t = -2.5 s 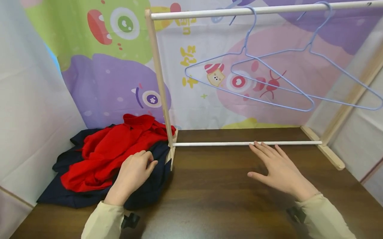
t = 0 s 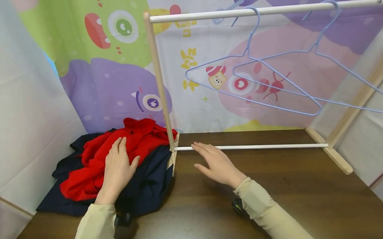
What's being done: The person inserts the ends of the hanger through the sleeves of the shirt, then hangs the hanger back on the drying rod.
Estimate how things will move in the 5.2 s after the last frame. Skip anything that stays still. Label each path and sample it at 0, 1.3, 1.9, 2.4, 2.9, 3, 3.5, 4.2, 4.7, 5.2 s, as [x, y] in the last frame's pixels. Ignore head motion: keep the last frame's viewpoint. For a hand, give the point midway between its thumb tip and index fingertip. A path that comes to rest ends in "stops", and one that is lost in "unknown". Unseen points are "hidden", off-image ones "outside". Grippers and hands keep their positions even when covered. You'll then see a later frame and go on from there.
red collared shirt: [106, 154] [121, 151] [125, 150] [120, 148] [119, 153] [118, 153] [121, 159] [123, 169] [123, 167] [141, 155]
left hand: [133, 147] [117, 157] [124, 150] [137, 150] [148, 153] [149, 154] [161, 162] [171, 170] [166, 160] [146, 150]
right hand: [191, 153] [171, 152] [161, 152] [158, 153] [155, 153] [154, 153] [156, 153] [150, 154] [159, 143] [168, 133]

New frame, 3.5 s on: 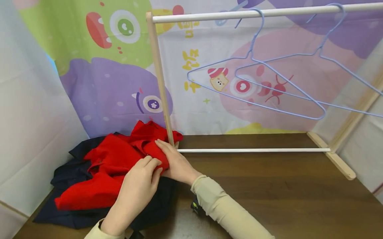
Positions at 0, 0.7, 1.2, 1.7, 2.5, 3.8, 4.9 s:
red collared shirt: [120, 163] [123, 172] [123, 171] [142, 158] [161, 161] [168, 176] [181, 193]
left hand: [161, 165] [171, 173] [166, 163] [146, 153] [163, 158] [159, 151] [181, 181]
right hand: [155, 155] [150, 157] [159, 145] [168, 135] [188, 130] [198, 188] [196, 160]

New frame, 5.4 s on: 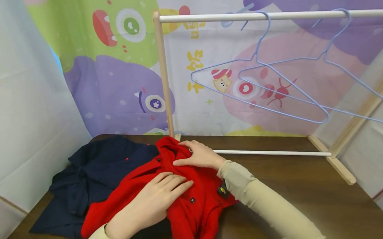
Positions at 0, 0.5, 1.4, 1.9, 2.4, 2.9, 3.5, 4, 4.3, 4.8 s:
red collared shirt: [186, 193] [180, 190] [179, 183] [185, 176] [190, 176] [187, 173] [188, 181] [186, 185] stops
left hand: [181, 187] [167, 186] [151, 160] [153, 157] [158, 158] [151, 145] [144, 145] [150, 151] [154, 145] [161, 146]
right hand: [176, 151] [174, 152] [187, 133] [201, 120] [212, 116] [211, 124] [202, 154] [197, 176] [199, 172] [197, 168]

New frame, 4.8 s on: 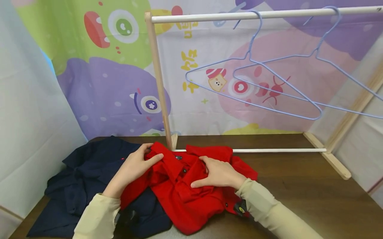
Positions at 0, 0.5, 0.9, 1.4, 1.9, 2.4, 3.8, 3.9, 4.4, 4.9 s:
red collared shirt: [184, 187] [185, 186] [185, 185] [185, 184] [185, 183] [187, 179] [190, 180] [191, 181] [191, 185] [191, 185]
left hand: [157, 147] [165, 146] [167, 144] [166, 142] [163, 138] [156, 129] [170, 135] [169, 135] [172, 138] [175, 138]
right hand: [194, 168] [195, 165] [199, 158] [200, 153] [201, 160] [207, 152] [220, 129] [219, 130] [213, 137] [215, 115]

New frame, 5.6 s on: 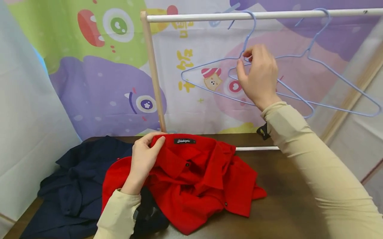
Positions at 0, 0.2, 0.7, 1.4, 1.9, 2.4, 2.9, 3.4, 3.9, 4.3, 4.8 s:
light blue wire hanger: [244, 77] [244, 77] [242, 77] [247, 68] [247, 69] [238, 88] [232, 100] [227, 90] [214, 92] [192, 112] [185, 136]
right hand: [238, 61] [240, 54] [235, 59] [245, 53] [251, 56] [236, 75] [242, 85] [250, 81] [239, 88] [221, 105] [210, 119]

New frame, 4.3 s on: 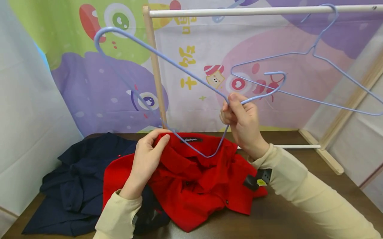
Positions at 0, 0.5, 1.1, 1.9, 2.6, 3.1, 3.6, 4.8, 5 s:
red collared shirt: [189, 182] [188, 181] [188, 177] [189, 174] [190, 173] [191, 173] [195, 172] [192, 176] [191, 179]
light blue wire hanger: [194, 110] [188, 134] [199, 136] [213, 131] [217, 132] [219, 132] [220, 133] [208, 143] [203, 147]
left hand: [170, 133] [166, 132] [159, 130] [152, 128] [145, 127] [145, 129] [159, 135] [177, 146] [181, 149]
right hand: [225, 103] [213, 117] [207, 117] [220, 109] [225, 112] [228, 114] [230, 115] [211, 130] [206, 134]

